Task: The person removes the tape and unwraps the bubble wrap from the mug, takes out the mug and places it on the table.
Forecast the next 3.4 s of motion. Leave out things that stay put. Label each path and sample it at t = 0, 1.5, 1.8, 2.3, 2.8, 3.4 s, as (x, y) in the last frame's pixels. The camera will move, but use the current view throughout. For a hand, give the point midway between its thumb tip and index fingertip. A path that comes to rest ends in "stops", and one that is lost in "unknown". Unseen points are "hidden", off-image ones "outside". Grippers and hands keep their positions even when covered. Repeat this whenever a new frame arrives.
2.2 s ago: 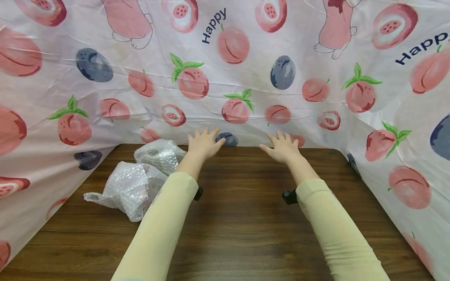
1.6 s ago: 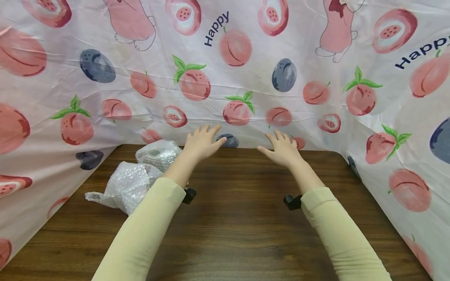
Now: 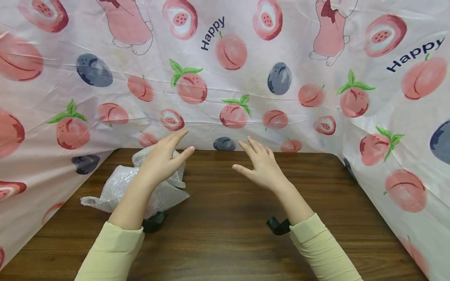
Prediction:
left hand: (185, 138) (136, 155) (128, 157) (116, 161) (107, 165) (98, 167)
right hand: (228, 153) (196, 177) unknown

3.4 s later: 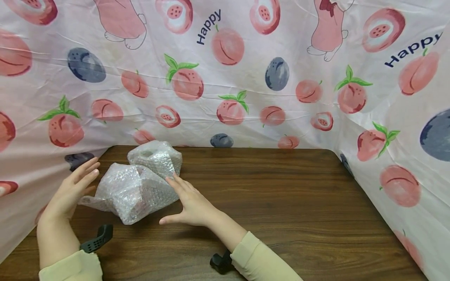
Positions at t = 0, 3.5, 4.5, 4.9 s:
clear bubble wrap sheet: (134, 194) (131, 192) (129, 186) (132, 182)
right hand: (156, 198) (138, 193) (138, 189) (145, 184)

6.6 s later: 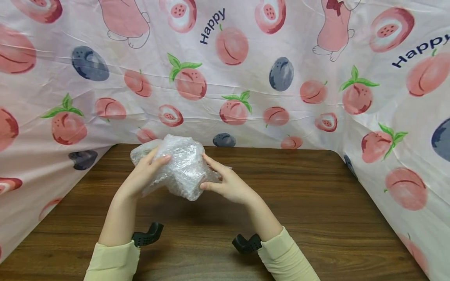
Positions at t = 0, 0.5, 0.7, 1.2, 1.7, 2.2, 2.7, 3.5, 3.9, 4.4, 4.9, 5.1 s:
clear bubble wrap sheet: (182, 166) (200, 163) (205, 162) (215, 163) (225, 166) (235, 171) (240, 174) (243, 176) (245, 178) stops
left hand: (163, 148) (180, 144) (184, 144) (193, 145) (204, 149) (214, 154) (220, 158) (224, 158) (225, 159) unknown
right hand: (194, 169) (211, 164) (217, 163) (227, 164) (235, 166) (244, 170) (250, 174) (253, 176) (254, 177) (256, 180) (258, 179) (260, 176)

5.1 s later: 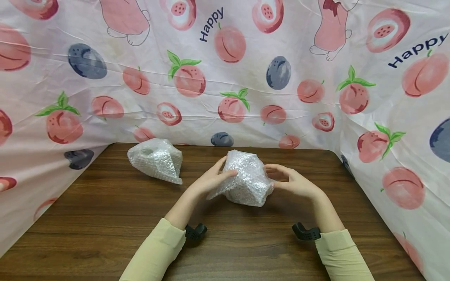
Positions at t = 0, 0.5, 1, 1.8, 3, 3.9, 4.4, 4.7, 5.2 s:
clear bubble wrap sheet: (246, 178) (246, 178) (246, 178) (246, 180) (246, 179) (243, 179) (238, 178) (236, 178) (230, 178)
left hand: (224, 162) (223, 158) (227, 160) (228, 161) (227, 161) (218, 163) (207, 151) (199, 150) (195, 161)
right hand: (258, 175) (259, 167) (253, 168) (254, 172) (257, 168) (253, 168) (253, 168) (252, 169) (249, 171)

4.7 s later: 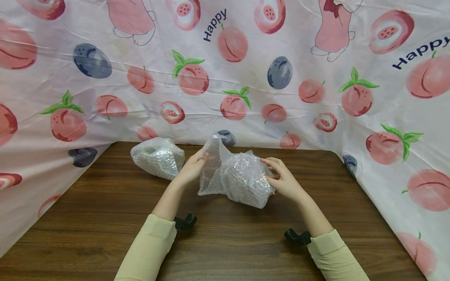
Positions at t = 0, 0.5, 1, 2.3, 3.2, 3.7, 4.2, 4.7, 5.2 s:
clear bubble wrap sheet: (238, 176) (232, 177) (228, 179) (227, 179) (226, 183) (225, 185) (226, 186) stops
left hand: (201, 148) (198, 160) (197, 158) (200, 174) (208, 194) (205, 193) unknown
right hand: (254, 168) (251, 169) (250, 171) (250, 171) (251, 170) (250, 169) (254, 165) (256, 159) (259, 152)

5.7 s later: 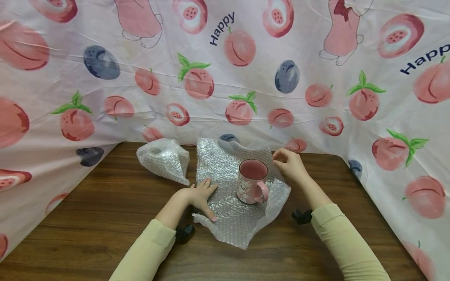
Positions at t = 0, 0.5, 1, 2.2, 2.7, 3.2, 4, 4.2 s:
clear bubble wrap sheet: (234, 192) (235, 193) (236, 193) (237, 193) (238, 197) (242, 204) stops
right hand: (265, 160) (267, 166) (268, 176) (268, 181) (270, 186) (272, 201) (273, 215) (273, 216)

